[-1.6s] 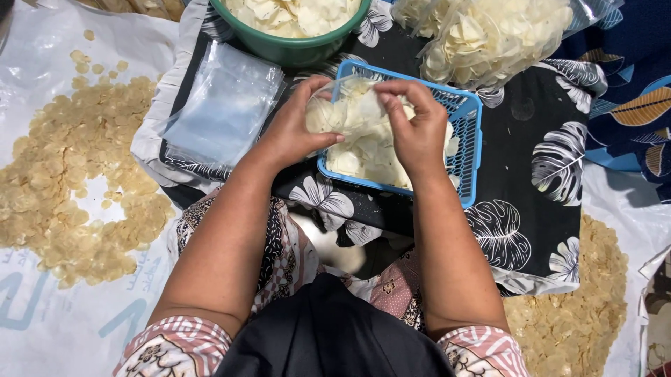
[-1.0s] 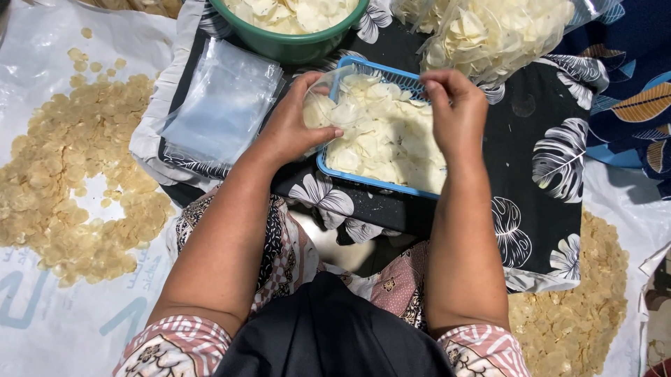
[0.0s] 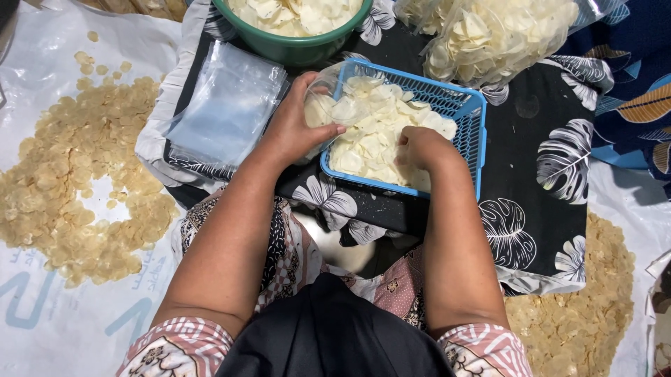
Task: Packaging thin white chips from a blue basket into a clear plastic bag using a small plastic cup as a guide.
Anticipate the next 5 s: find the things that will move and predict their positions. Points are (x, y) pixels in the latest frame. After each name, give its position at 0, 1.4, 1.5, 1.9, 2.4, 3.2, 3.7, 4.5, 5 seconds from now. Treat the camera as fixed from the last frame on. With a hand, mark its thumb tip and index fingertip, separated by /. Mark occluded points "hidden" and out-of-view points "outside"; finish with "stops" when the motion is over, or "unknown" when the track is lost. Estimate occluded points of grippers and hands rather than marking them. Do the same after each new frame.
clear plastic bag of white chips: (326, 107) (328, 108) (328, 108) (328, 108) (332, 107) (316, 103) (319, 97) (327, 104) (320, 95)
left hand: (342, 130)/(317, 75) (341, 137)/(322, 78) (341, 138)/(321, 78) (341, 139)/(322, 78) (341, 139)/(323, 78) (331, 121)/(312, 75) (330, 113)/(311, 67) (339, 133)/(320, 77) (330, 111)/(310, 66)
right hand: (397, 160)/(402, 150) (417, 152)/(412, 140) (421, 159)/(409, 144) (421, 127)/(419, 123) (374, 101)/(369, 86) (406, 156)/(386, 144) (417, 128)/(414, 121) (361, 106)/(355, 71) (411, 117)/(411, 109)

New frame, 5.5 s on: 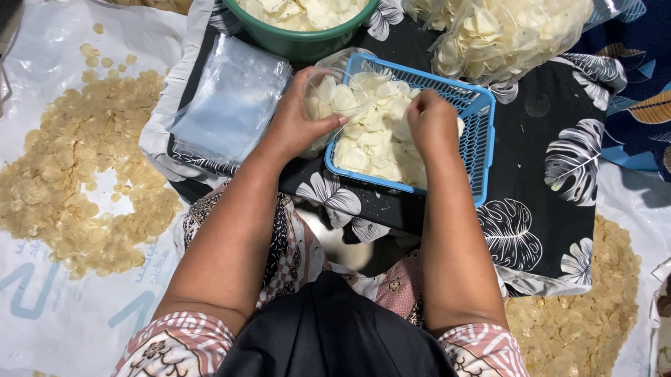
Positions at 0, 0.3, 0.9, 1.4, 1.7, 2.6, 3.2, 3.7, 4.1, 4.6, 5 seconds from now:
clear plastic bag of white chips: (332, 99) (334, 102) (335, 102) (337, 101) (341, 99) (340, 94) (345, 93) (336, 97) (339, 100) stops
left hand: (343, 124)/(326, 73) (344, 129)/(328, 74) (344, 129)/(325, 75) (346, 131)/(328, 78) (347, 130)/(330, 75) (359, 131)/(342, 75) (350, 122)/(327, 68) (348, 122)/(327, 72) (346, 128)/(329, 74) stops
right hand: (417, 110)/(414, 108) (411, 71)/(414, 77) (414, 126)/(414, 114) (422, 123)/(416, 123) (435, 76)/(432, 71) (340, 128)/(336, 111) (410, 83)/(408, 78) (430, 130)/(425, 116) (433, 89)/(436, 93) (432, 81)/(426, 75) (419, 138)/(410, 124)

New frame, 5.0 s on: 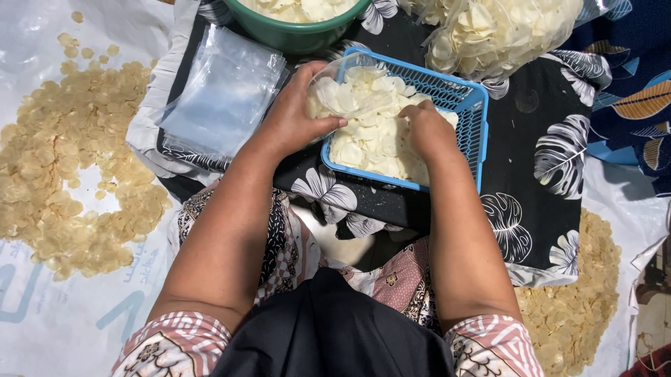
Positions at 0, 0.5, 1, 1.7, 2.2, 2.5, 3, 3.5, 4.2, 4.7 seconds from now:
clear plastic bag of white chips: (335, 95) (338, 98) (346, 96) (334, 96) (309, 123) (305, 127) (315, 129) (315, 126) stops
left hand: (339, 127)/(325, 69) (342, 131)/(333, 78) (346, 135)/(336, 74) (345, 128)/(336, 70) (335, 132)/(332, 90) (339, 120)/(336, 93) (341, 125)/(337, 95) (336, 108)/(332, 94) (333, 103)/(326, 89) (334, 105)/(328, 82)
right hand: (411, 132)/(401, 119) (409, 141)/(401, 128) (381, 90)/(373, 75) (337, 126)/(330, 110) (339, 118)/(329, 110) (348, 111)/(346, 101) (349, 131)/(352, 123) (349, 105)/(368, 84) (347, 112)/(356, 100) (348, 112)/(355, 106)

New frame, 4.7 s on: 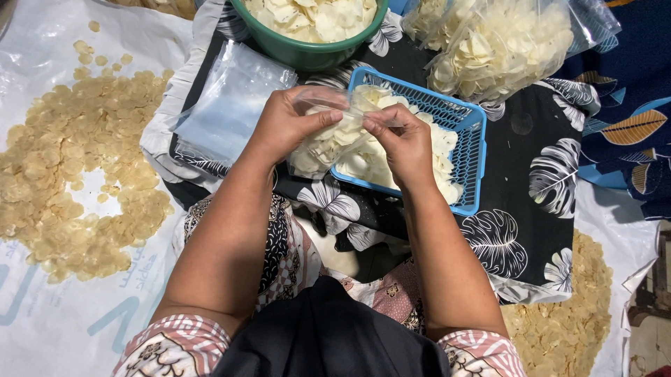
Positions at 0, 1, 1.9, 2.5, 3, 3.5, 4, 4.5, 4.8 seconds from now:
clear plastic bag of white chips: (330, 136) (330, 135) (331, 139) (330, 148) (359, 124) (595, 118) (544, 95) (533, 92) (535, 93)
left hand: (347, 119)/(342, 99) (330, 108)/(331, 97) (335, 114)/(336, 108) (344, 128)/(341, 120) (333, 121)/(340, 66) (342, 116)/(343, 84) (340, 123)/(345, 96) (340, 133)/(345, 110) (338, 138)/(344, 112)
right hand: (359, 127)/(365, 121) (367, 124)/(374, 122) (364, 126)/(368, 120) (360, 130)/(364, 129) (408, 112)/(412, 111) (656, 120)/(656, 125) (581, 92)/(583, 92) (543, 100)/(569, 88) (512, 118)/(530, 111)

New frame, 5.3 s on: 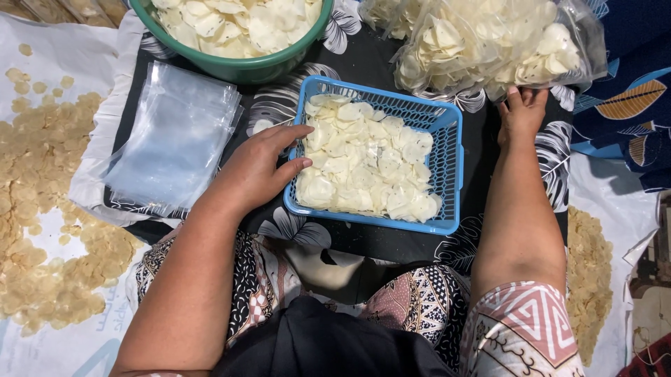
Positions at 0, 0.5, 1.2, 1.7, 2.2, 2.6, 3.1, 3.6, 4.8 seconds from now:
clear plastic bag of white chips: (548, 55) (546, 57) (552, 47) (552, 57) (551, 60) (552, 62) (584, 53) stops
empty clear plastic bag: (175, 134) (175, 134) (175, 134) (175, 134) (175, 134) (175, 134) (175, 134) (146, 127) (146, 119)
left hand: (304, 164)/(308, 131) (302, 167)/(307, 132) (305, 167)/(309, 135) (304, 169)/(308, 135) (304, 170)/(308, 137) (304, 171)/(309, 138) (304, 171)/(310, 135) (223, 114)/(193, 90) (161, 112)/(162, 83)
right hand: (512, 89)/(531, 75) (513, 86)/(539, 75) (528, 76)/(550, 61) (516, 88)/(542, 73) (526, 83)/(565, 79) (527, 83)/(567, 76) (543, 110)/(573, 106) (386, 156)/(396, 121) (352, 152)/(351, 137)

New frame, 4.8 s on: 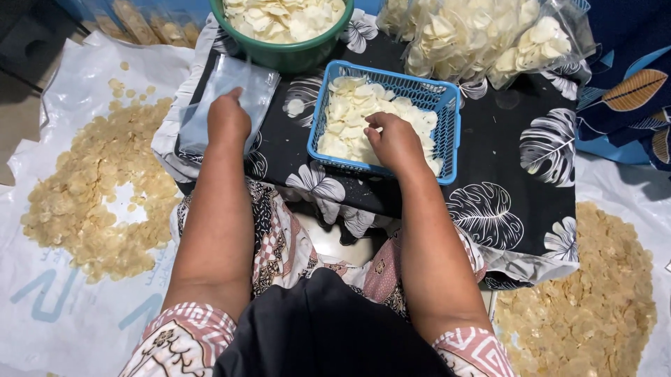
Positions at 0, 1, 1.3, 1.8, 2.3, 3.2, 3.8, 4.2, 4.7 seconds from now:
empty clear plastic bag: (229, 103) (338, 68) (338, 62) (332, 64) (331, 67) (404, 118) (352, 135) (359, 141) (365, 140)
left hand: (235, 107)/(239, 91) (362, 137)/(347, 89) (350, 130)/(347, 92) (340, 114)/(349, 78) (352, 116)/(364, 87) (405, 206)/(433, 193) (363, 139)/(360, 105) (377, 136)/(344, 104) (383, 139)/(345, 106)
right hand: (369, 133)/(369, 124) (363, 115)/(359, 99) (360, 118)/(354, 113) (373, 115)/(381, 128) (364, 121)/(354, 97) (428, 87)/(411, 65) (342, 121)/(350, 91) (335, 127)/(361, 75) (340, 134)/(355, 76)

